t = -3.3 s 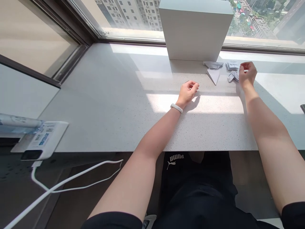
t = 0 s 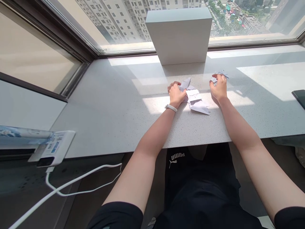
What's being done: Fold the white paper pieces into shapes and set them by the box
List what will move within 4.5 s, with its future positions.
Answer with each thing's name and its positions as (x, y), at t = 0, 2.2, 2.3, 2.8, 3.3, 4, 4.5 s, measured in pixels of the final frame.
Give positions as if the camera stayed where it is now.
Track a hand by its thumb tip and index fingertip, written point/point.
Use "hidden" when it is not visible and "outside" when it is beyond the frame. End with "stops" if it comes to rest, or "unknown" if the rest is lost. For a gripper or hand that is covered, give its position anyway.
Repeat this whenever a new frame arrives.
long folded white paper: (185, 85) (159, 76) (161, 77) (181, 83) (181, 83) (180, 82) (193, 93)
small folded white paper: (214, 80) (199, 81) (199, 81) (194, 92) (194, 92) hidden hidden
left hand: (184, 91)/(182, 85) (159, 69)/(161, 83) (161, 70)/(162, 83) (180, 79)/(176, 88) unknown
right hand: (208, 81)/(210, 77) (199, 79)/(203, 77) (200, 79)/(204, 77) (197, 85)/(198, 79) (199, 109)/(205, 104) (202, 88)/(205, 86) (217, 81)/(217, 77)

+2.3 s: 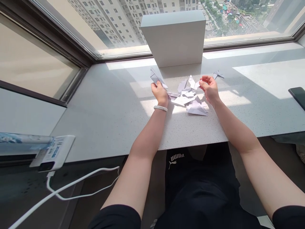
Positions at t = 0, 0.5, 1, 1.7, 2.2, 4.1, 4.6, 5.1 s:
long folded white paper: (158, 79) (179, 85) (178, 84) (178, 84) (191, 94) (191, 100) (191, 100) (191, 104)
small winged origami piece: (218, 75) (218, 75) (218, 75) (218, 75) (217, 75) (192, 82) (184, 87) hidden
small folded white paper: (193, 83) (189, 93) (189, 93) hidden hidden hidden hidden hidden
left hand: (158, 72)/(160, 85) (177, 81)/(173, 90) unknown
right hand: (196, 80)/(200, 78) (194, 85)/(195, 80) (197, 109)/(202, 104) (199, 89)/(202, 87) (215, 81)/(214, 77) (196, 81)/(196, 78) (196, 89)/(195, 85) (196, 99)/(192, 85)

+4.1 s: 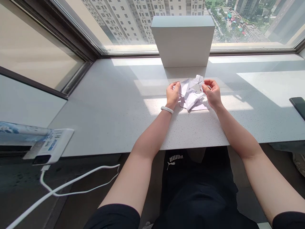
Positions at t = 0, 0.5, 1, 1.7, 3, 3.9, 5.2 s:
small winged origami piece: (196, 84) (187, 89) hidden hidden hidden hidden hidden
left hand: (180, 79)/(179, 84) (179, 80)/(180, 80) (192, 93)/(192, 88) (200, 100)/(199, 93) (136, 89)/(123, 88) (192, 89)/(194, 93) (193, 95)/(194, 97)
right hand: (200, 84)/(200, 80) (200, 92)/(198, 88) (198, 101)/(196, 88) (210, 89)/(206, 87) (211, 88)/(208, 86) (206, 89)/(204, 89) (198, 93)/(198, 93)

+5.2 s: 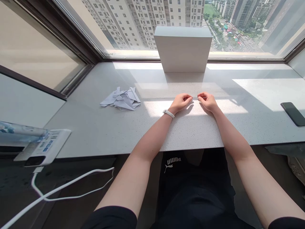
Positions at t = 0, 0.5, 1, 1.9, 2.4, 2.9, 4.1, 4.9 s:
pointed folded white paper: hidden hidden hidden hidden hidden (188, 99) (179, 96) (170, 97)
left hand: (191, 98)/(192, 101) (172, 83)/(174, 84) (120, 91)/(119, 89) (198, 108)/(198, 100) (186, 96)/(189, 95) (187, 101)/(187, 99) (175, 94)/(176, 89) (190, 106)/(191, 106)
right hand: (196, 97)/(196, 97) (198, 97)/(197, 97) (197, 95)/(196, 96) (207, 90)/(205, 90) (200, 94)/(200, 94) (197, 100)/(197, 97) (194, 106)/(196, 106) (199, 89)/(203, 93)

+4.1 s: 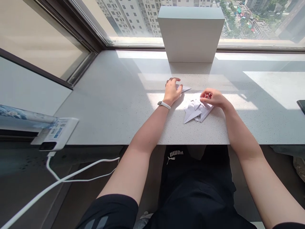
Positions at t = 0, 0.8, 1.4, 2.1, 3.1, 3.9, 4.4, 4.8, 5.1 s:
square folded white paper: hidden hidden hidden hidden hidden hidden (199, 100) (204, 87) (205, 86)
small folded white paper: hidden (204, 88) (197, 89) (189, 84) hidden hidden hidden hidden hidden
pointed folded white paper: (184, 88) (168, 91) stops
left hand: (180, 86)/(180, 81) (194, 100)/(196, 100) (192, 89)/(191, 93) (185, 85)/(181, 91) (194, 88)/(191, 92) (189, 84)/(186, 87) (191, 86)/(189, 86) (193, 85)/(191, 89) (189, 81)/(188, 85)
right hand: (198, 100)/(201, 100) (206, 81)/(209, 86) (199, 87)/(201, 86) (198, 105)/(203, 103) (197, 88)/(203, 89) (198, 107)/(202, 105) (199, 101)/(204, 101) (207, 84)/(212, 88) (208, 81)/(211, 85)

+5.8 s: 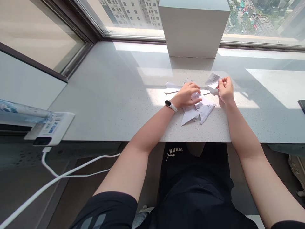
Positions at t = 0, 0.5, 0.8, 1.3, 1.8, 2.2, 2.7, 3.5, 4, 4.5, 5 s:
square folded white paper: (213, 82) (211, 84) (211, 83) (212, 84) (214, 75) (204, 86) (203, 86) (210, 84) stops
small winged origami piece: hidden hidden hidden (202, 91) (195, 77) (197, 81) hidden hidden hidden hidden hidden
left hand: (199, 100)/(199, 97) (195, 100)/(196, 97) (195, 100)/(197, 97) (197, 91)/(195, 92) (193, 77)/(188, 84) (196, 84)/(193, 87) (196, 82)/(194, 86) (190, 75)/(187, 82) (191, 75)/(187, 81) (194, 79)/(193, 85) (184, 71)/(186, 80)
right hand: (216, 77)/(217, 80) (213, 80)/(215, 82) (212, 80)/(214, 82) (213, 80)/(215, 83) (220, 73)/(218, 77) (207, 82)/(211, 85) (205, 84)/(210, 85) (198, 101)/(202, 99) (193, 112)/(193, 106) (207, 89)/(211, 89) (193, 123)/(191, 114)

